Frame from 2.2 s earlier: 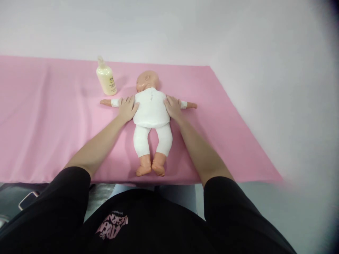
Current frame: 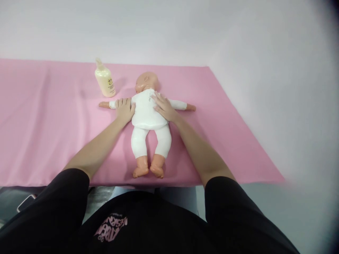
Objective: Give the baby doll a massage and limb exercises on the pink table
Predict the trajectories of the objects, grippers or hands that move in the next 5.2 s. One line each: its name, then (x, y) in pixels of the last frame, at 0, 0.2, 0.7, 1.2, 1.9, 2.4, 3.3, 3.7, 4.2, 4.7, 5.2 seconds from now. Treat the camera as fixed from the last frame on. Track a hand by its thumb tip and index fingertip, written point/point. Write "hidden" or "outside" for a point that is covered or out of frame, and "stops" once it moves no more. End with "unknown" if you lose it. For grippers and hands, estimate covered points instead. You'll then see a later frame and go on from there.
left hand: (134, 102)/(132, 99) (133, 102)/(131, 99) (132, 104)/(131, 99) (133, 104)/(131, 99) (132, 104)/(131, 99) (133, 104)/(131, 99) (133, 103)/(131, 99) (134, 103)/(132, 98) (141, 106)/(139, 96) (141, 106)/(144, 98) (146, 111)/(151, 108)
right hand: (152, 106)/(150, 96) (144, 115)/(137, 107) (134, 124)/(127, 115) (145, 111)/(139, 106) (156, 104)/(153, 96) (163, 100)/(162, 95) (169, 100)/(169, 100) (162, 100)/(161, 95) (147, 109)/(146, 97) (139, 125)/(136, 110) (147, 132)/(139, 117)

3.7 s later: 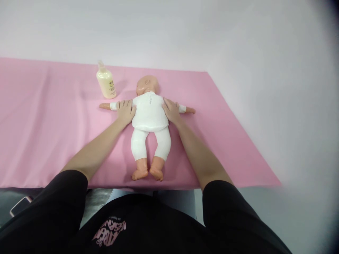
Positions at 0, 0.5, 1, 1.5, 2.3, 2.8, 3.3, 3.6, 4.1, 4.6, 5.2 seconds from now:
left hand: (134, 105)/(133, 100) (142, 108)/(139, 98) (141, 108)/(144, 101) (146, 114)/(151, 111) (152, 127)/(151, 126) (151, 126)/(151, 125) (148, 119)/(147, 114) (148, 116)/(148, 115) (147, 110)/(146, 107) (148, 106)/(146, 107) (147, 104)/(145, 105)
right hand: (162, 103)/(161, 98) (147, 112)/(147, 100) (139, 127)/(136, 112) (147, 134)/(139, 119) (158, 122)/(155, 124) (155, 120)/(153, 123) (153, 115)/(152, 118) (152, 113)/(151, 112) (152, 109)/(150, 111) (153, 108)/(153, 109) (153, 105)/(150, 105)

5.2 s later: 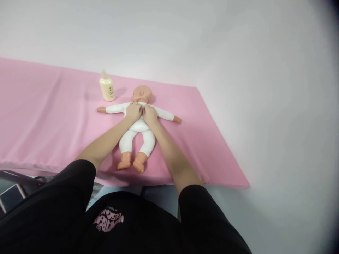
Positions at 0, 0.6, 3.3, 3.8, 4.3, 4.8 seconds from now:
left hand: (140, 108)/(139, 109) (140, 108)/(140, 107) (132, 121)/(133, 118) (135, 115)/(134, 115) (137, 111)/(138, 113) (137, 108)/(137, 106)
right hand: (145, 109)/(143, 109) (145, 108)/(144, 108) (148, 119)/(146, 120) (148, 113)/(145, 112) (148, 111)/(145, 110) (150, 109)/(146, 109)

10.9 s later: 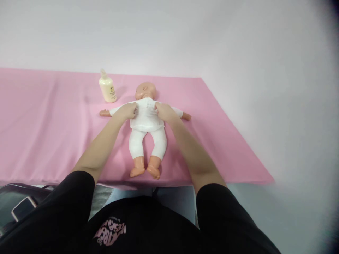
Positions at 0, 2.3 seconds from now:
left hand: (130, 116)/(136, 111) (146, 114)/(146, 115)
right hand: (155, 109)/(153, 109) (143, 113)/(144, 107)

